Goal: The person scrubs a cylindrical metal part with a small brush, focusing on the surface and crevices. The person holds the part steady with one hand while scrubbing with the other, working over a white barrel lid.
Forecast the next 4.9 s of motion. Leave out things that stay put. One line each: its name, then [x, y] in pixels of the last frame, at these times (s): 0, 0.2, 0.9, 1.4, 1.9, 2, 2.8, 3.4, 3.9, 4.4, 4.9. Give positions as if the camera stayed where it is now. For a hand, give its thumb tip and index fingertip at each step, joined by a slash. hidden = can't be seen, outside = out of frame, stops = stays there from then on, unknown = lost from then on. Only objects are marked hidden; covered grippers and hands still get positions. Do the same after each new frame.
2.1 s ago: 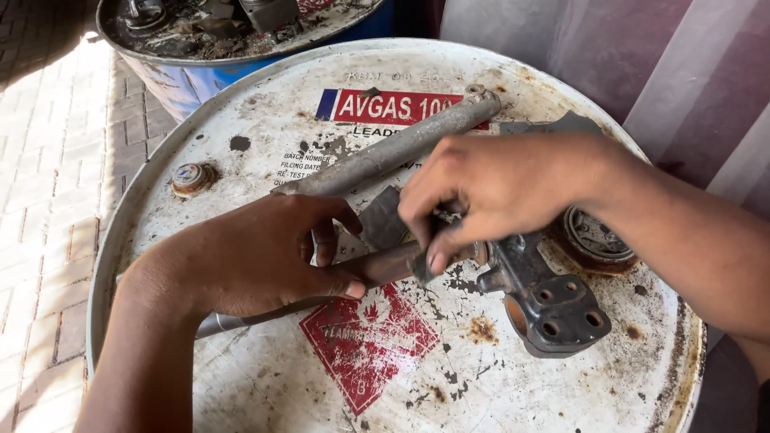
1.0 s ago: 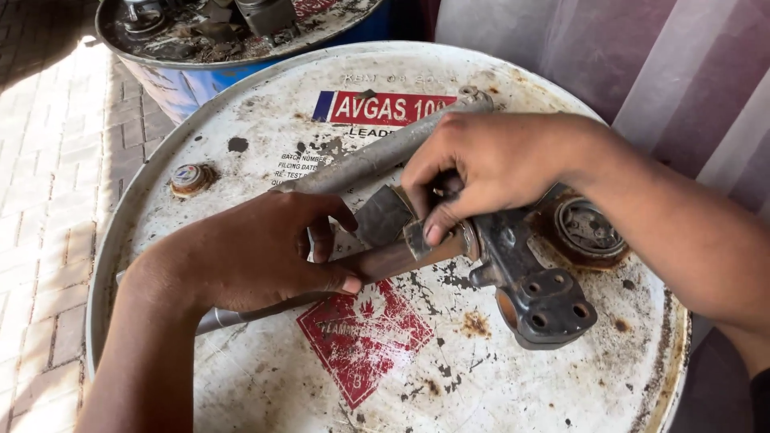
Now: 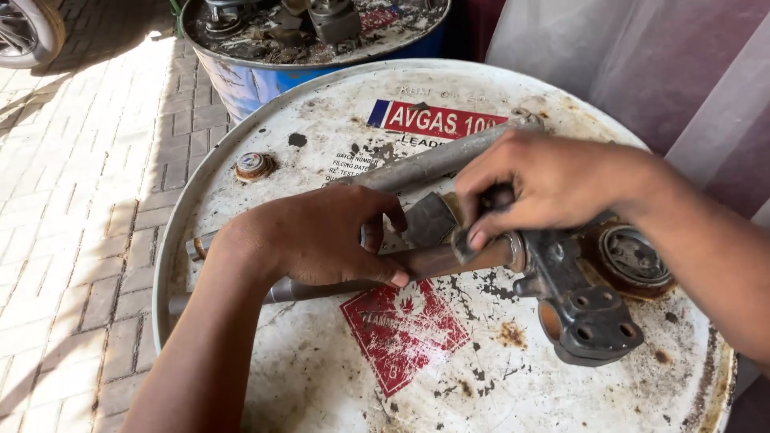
small folded piece of grey sandpaper: [462, 245] [466, 243] [472, 244] [461, 265] [462, 246] [456, 271] [462, 240] [457, 247] [454, 243] [448, 267] [448, 262]
right hand: [482, 250]/[484, 242] [482, 253]/[482, 246] [487, 254]/[491, 249] [478, 270]/[483, 255] [481, 257]/[485, 246] [474, 275]/[480, 262] [476, 255]/[479, 247] [471, 263]/[479, 249] [468, 258]/[475, 251] [461, 274]/[469, 255] [463, 262]/[470, 255]

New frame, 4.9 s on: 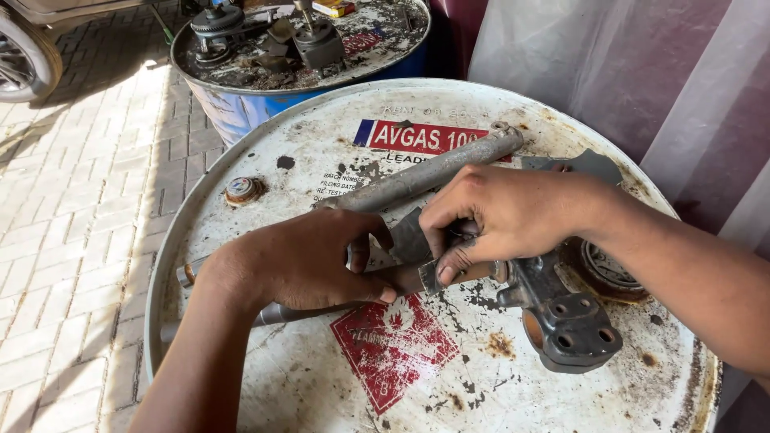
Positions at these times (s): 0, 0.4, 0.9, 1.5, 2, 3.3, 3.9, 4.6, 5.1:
small folded piece of grey sandpaper: [430, 277] [434, 254] [436, 248] [428, 249] [442, 282] [436, 278] [400, 285] [443, 280] [449, 278]
left hand: [391, 299]/[379, 271] [394, 297]/[384, 268] [418, 281]/[413, 247] [417, 252]/[404, 254] [428, 282]/[403, 282] [413, 281]/[400, 285] [389, 293]/[369, 291] [433, 293]/[414, 289] [438, 293]/[417, 290]
right hand: [444, 276]/[450, 269] [448, 267]/[452, 263] [454, 257]/[451, 250] [445, 243]/[433, 241] [454, 193]/[445, 187] [464, 216]/[449, 192] [465, 217]/[446, 193] [456, 211]/[452, 198] [460, 213]/[450, 199]

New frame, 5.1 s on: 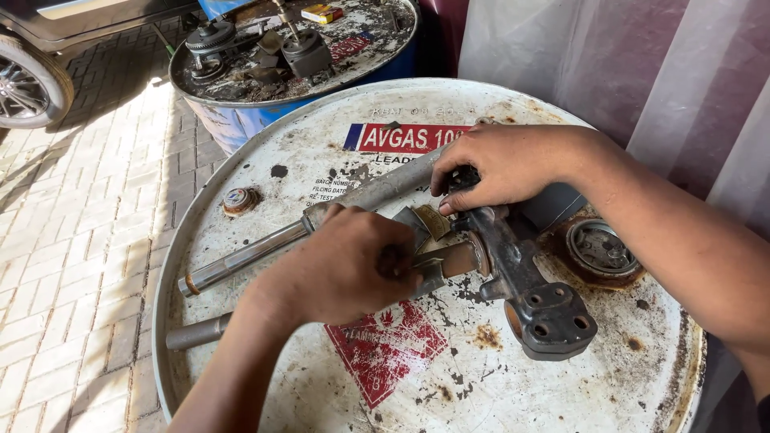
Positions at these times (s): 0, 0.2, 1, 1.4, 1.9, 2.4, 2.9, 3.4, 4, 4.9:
small folded piece of grey sandpaper: [427, 274] [374, 286] [424, 272] [434, 273] [421, 271] [418, 276] [400, 285] [370, 300] [417, 277] [421, 275]
left hand: [417, 289]/[398, 287] [370, 289]/[358, 291] [415, 286]/[398, 286] [416, 298]/[401, 292] [410, 284]/[379, 293] [404, 288]/[381, 301] [387, 290]/[368, 306] [365, 301]/[366, 319] [416, 282]/[408, 293] [411, 277]/[386, 289]

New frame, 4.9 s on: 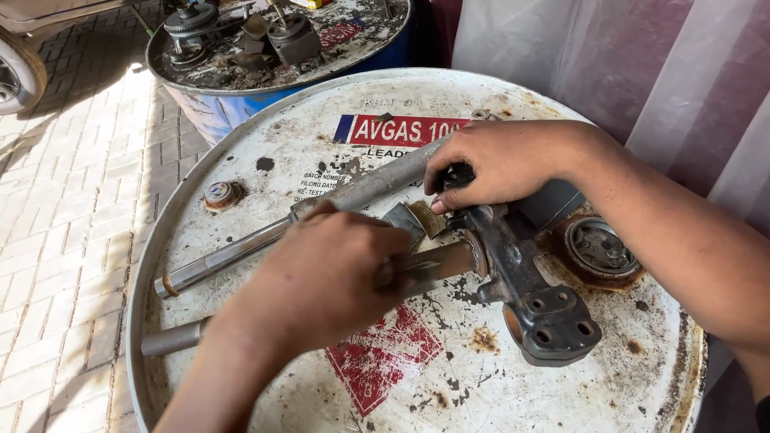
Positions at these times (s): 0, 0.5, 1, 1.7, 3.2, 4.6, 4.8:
small folded piece of grey sandpaper: [417, 277] [427, 284] [431, 281] [385, 289] [382, 287] [374, 280] [372, 280]
left hand: [408, 279]/[381, 292] [421, 285]/[395, 301] [421, 284]/[391, 302] [375, 289]/[355, 302] [369, 292]/[353, 301] [361, 283]/[346, 300] [356, 281]/[351, 295]

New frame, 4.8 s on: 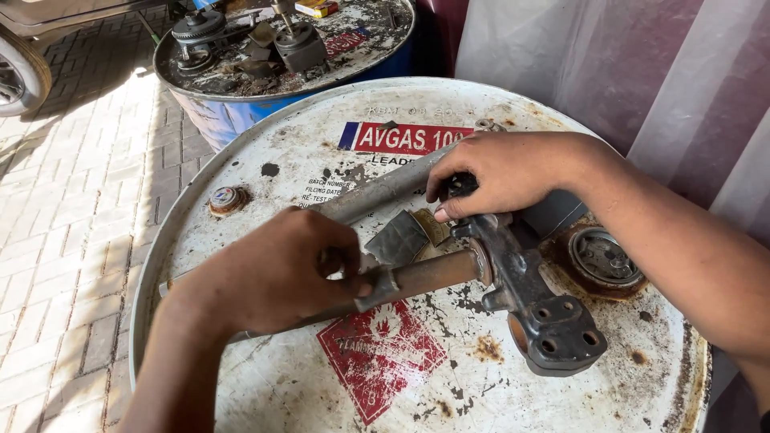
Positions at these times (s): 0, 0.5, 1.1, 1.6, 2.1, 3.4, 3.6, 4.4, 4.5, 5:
small folded piece of grey sandpaper: [378, 286] [367, 287] [414, 295] [411, 294] [418, 294] [417, 291] [396, 289] [400, 293] [404, 294] [381, 301]
left hand: [361, 287]/[357, 301] [356, 293]/[346, 300] [409, 295]/[379, 313] [398, 295]/[385, 315] [412, 289]/[387, 307] [395, 285]/[359, 295] [378, 283]/[353, 296] [396, 304]/[370, 293] [386, 297]/[364, 294] [380, 300]/[353, 292]
right hand: [438, 219]/[428, 201] [438, 217]/[429, 199] [439, 219]/[430, 204] [438, 218]/[431, 205] [438, 218]/[429, 203] [431, 313]/[391, 268] [416, 312]/[391, 263] [410, 315]/[396, 264] [409, 319]/[394, 268] [399, 310]/[391, 267]

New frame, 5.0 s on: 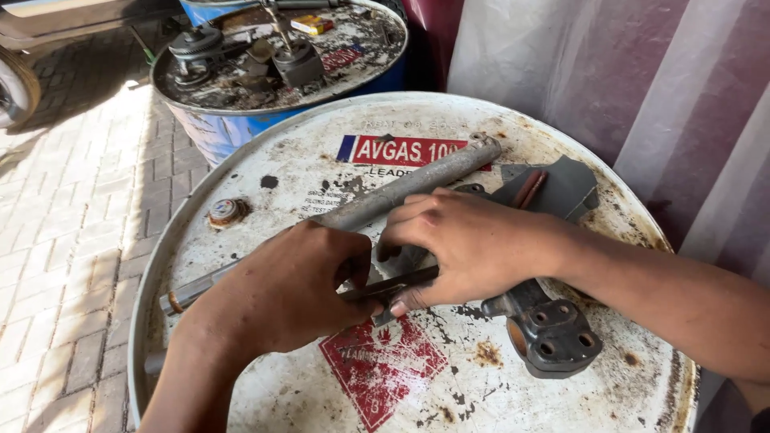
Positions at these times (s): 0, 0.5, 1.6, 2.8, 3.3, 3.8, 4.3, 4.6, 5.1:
small folded piece of grey sandpaper: [384, 309] [395, 309] [418, 306] [401, 307] [406, 311] [413, 308] [411, 306] [386, 314] [388, 313]
left hand: [383, 309]/[357, 301] [390, 313]/[368, 278] [409, 312]/[396, 244] [397, 317]/[384, 221] [403, 328]/[390, 232] [408, 322]/[392, 229] [404, 313]/[392, 241] [385, 324]/[377, 231] [387, 321]/[372, 225]
right hand: [401, 317]/[392, 276] [410, 315]/[389, 268] [426, 314]/[405, 261] [410, 316]/[404, 268] [416, 318]/[399, 263] [420, 317]/[404, 269] [424, 313]/[405, 260] [408, 321]/[393, 264] [401, 322]/[386, 263]

